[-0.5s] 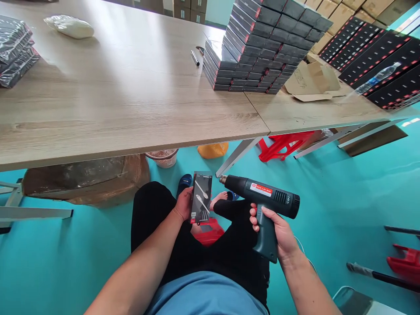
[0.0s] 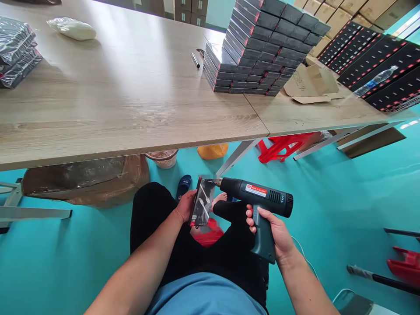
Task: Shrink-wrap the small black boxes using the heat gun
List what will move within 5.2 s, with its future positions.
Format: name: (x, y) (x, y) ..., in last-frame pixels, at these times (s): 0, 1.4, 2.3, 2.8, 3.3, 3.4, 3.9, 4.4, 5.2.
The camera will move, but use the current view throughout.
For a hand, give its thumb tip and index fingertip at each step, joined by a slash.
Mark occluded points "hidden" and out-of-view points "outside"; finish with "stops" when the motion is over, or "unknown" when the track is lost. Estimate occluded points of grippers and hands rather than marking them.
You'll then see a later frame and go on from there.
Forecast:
heat gun: (260, 198) (245, 193) (251, 190) (247, 179) (242, 216) (244, 209) (243, 217) (235, 218) (243, 212)
small black box in plastic film: (203, 201) (201, 200) (202, 197) (201, 198) (201, 197) (202, 197) (200, 196) (194, 188) (188, 189)
left hand: (199, 190)/(210, 193) (196, 187)/(205, 189) (195, 186)/(204, 188) (196, 186)/(203, 190) (195, 186)/(203, 189) (195, 186)/(203, 189) (192, 184)/(203, 185) (186, 182)/(199, 180) (180, 182)/(187, 183)
right hand: (257, 208)/(249, 207) (240, 217)/(240, 220) (240, 211)/(238, 216) (241, 201)/(240, 206) (246, 237)/(249, 238) (246, 233)/(249, 235) (242, 241)/(245, 245) (230, 246)/(231, 252) (239, 229)/(235, 233)

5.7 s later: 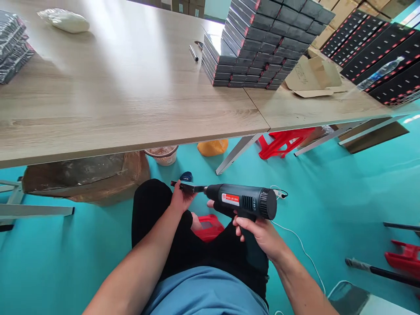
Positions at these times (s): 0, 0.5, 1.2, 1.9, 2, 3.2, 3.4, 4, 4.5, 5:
heat gun: (243, 200) (236, 193) (247, 199) (252, 207) (254, 206) (241, 203) (240, 198) (244, 210) (260, 205) (258, 196)
small black box in plastic film: (188, 186) (185, 184) (188, 184) (189, 186) (190, 186) (191, 190) (191, 190) (191, 189) (187, 189) (191, 198)
left hand: (179, 180)/(186, 179) (178, 180)/(187, 179) (183, 181)/(187, 176) (185, 186)/(187, 182) (187, 187)/(188, 184) (190, 190)/(192, 187) (189, 189)/(191, 186) (186, 187)/(191, 181) (180, 175)/(195, 177) (190, 183)/(205, 186)
right hand: (231, 218)/(228, 219) (229, 212)/(226, 217) (242, 215)/(236, 214) (252, 225)/(245, 221) (251, 226)/(244, 223) (241, 227)/(241, 229) (240, 223)/(239, 225) (242, 232)/(241, 234) (257, 220)/(250, 218) (257, 208)/(251, 206)

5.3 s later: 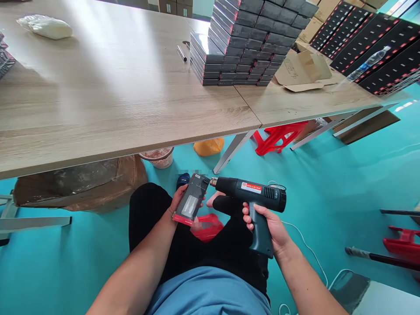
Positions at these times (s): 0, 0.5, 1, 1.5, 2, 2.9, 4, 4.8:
heat gun: (253, 193) (243, 190) (235, 179) (236, 197) (237, 206) (247, 190) (248, 201) (241, 175)
small black box in plastic film: (191, 199) (195, 196) (196, 199) (195, 196) (186, 189) hidden (188, 191) (196, 200)
left hand: (189, 185)/(203, 188) (191, 186)/(203, 186) (192, 186)/(204, 187) (191, 184)/(203, 185) (180, 182)/(187, 181) unknown
right hand: (252, 207)/(245, 206) (242, 203)/(237, 202) (230, 205)/(230, 210) (239, 220)/(241, 222) (240, 225)/(237, 227) (241, 205)/(237, 204) (245, 220)/(241, 219) (239, 192)/(237, 198)

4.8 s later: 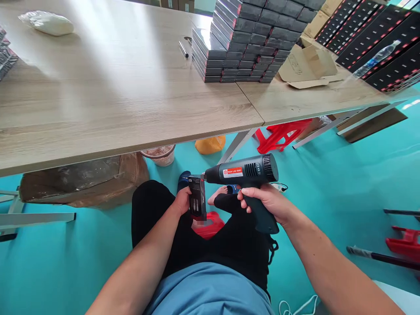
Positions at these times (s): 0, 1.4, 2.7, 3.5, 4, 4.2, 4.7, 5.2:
heat gun: (243, 172) (247, 190) (255, 185) (241, 185) (262, 188) (258, 192) (233, 191) (250, 182)
small black box in plastic film: (198, 198) (196, 186) (201, 184) (198, 185) (198, 184) (198, 183) (191, 186) (195, 191)
left hand: (193, 193)/(198, 190) (196, 192)/(199, 183) (194, 191)/(197, 182) (193, 190)/(197, 182) (191, 190)/(195, 181) (192, 189)/(195, 180) (194, 189)/(197, 182) (190, 188)/(192, 184)
right hand: (241, 190)/(239, 195) (248, 206)/(243, 204) (254, 201)/(249, 200) (236, 207)/(233, 207) (253, 202)/(251, 202) (256, 207)/(251, 206) (232, 211)/(230, 215) (245, 198)/(240, 199)

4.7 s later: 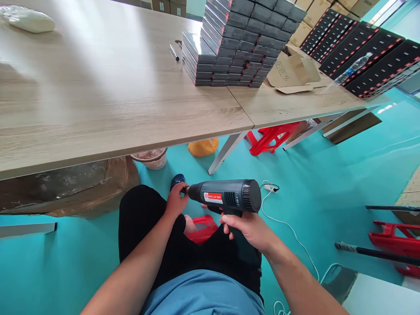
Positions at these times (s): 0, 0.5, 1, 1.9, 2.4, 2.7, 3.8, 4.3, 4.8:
heat gun: (226, 195) (242, 186) (230, 215) (239, 186) (227, 180) (220, 189) (222, 211) (234, 199) (235, 193)
small black box in plastic film: (184, 191) (189, 196) (179, 201) (188, 202) (188, 202) (187, 202) (177, 193) stops
left hand: (188, 194)/(191, 187) (183, 192)/(186, 189) (172, 179)/(191, 183) (183, 184)/(197, 187) (184, 185)/(194, 188) (184, 185)/(194, 186) (170, 185)/(178, 184) (169, 186)/(176, 184) (173, 187)/(178, 183)
right hand: (225, 216)/(223, 220) (237, 202)/(232, 204) (235, 240)/(233, 241) (236, 195)/(232, 197) (226, 195)/(223, 198) (223, 214)/(224, 215) (226, 233)/(224, 236) (226, 217)/(224, 216) (229, 208)/(226, 207)

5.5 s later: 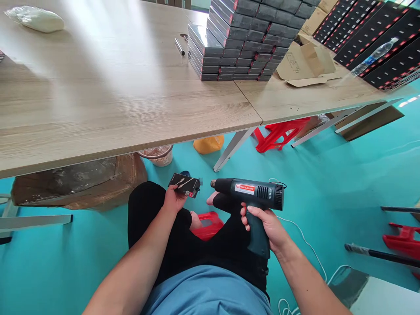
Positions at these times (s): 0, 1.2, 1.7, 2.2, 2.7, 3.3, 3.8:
heat gun: (251, 193) (234, 187) (235, 182) (243, 183) (238, 211) (228, 209) (228, 198)
small black box in plastic film: (185, 185) (191, 192) (196, 185) (190, 189) (183, 194) (187, 202) (190, 196)
left hand: (179, 186)/(180, 178) (190, 189)/(192, 184) (190, 189)/(192, 183) unknown
right hand: (246, 206)/(242, 205) (231, 206)/(226, 204) (228, 203)/(226, 204) (238, 199)/(234, 199) (245, 232)/(241, 231) (241, 226)/(238, 225) (227, 216)/(225, 220)

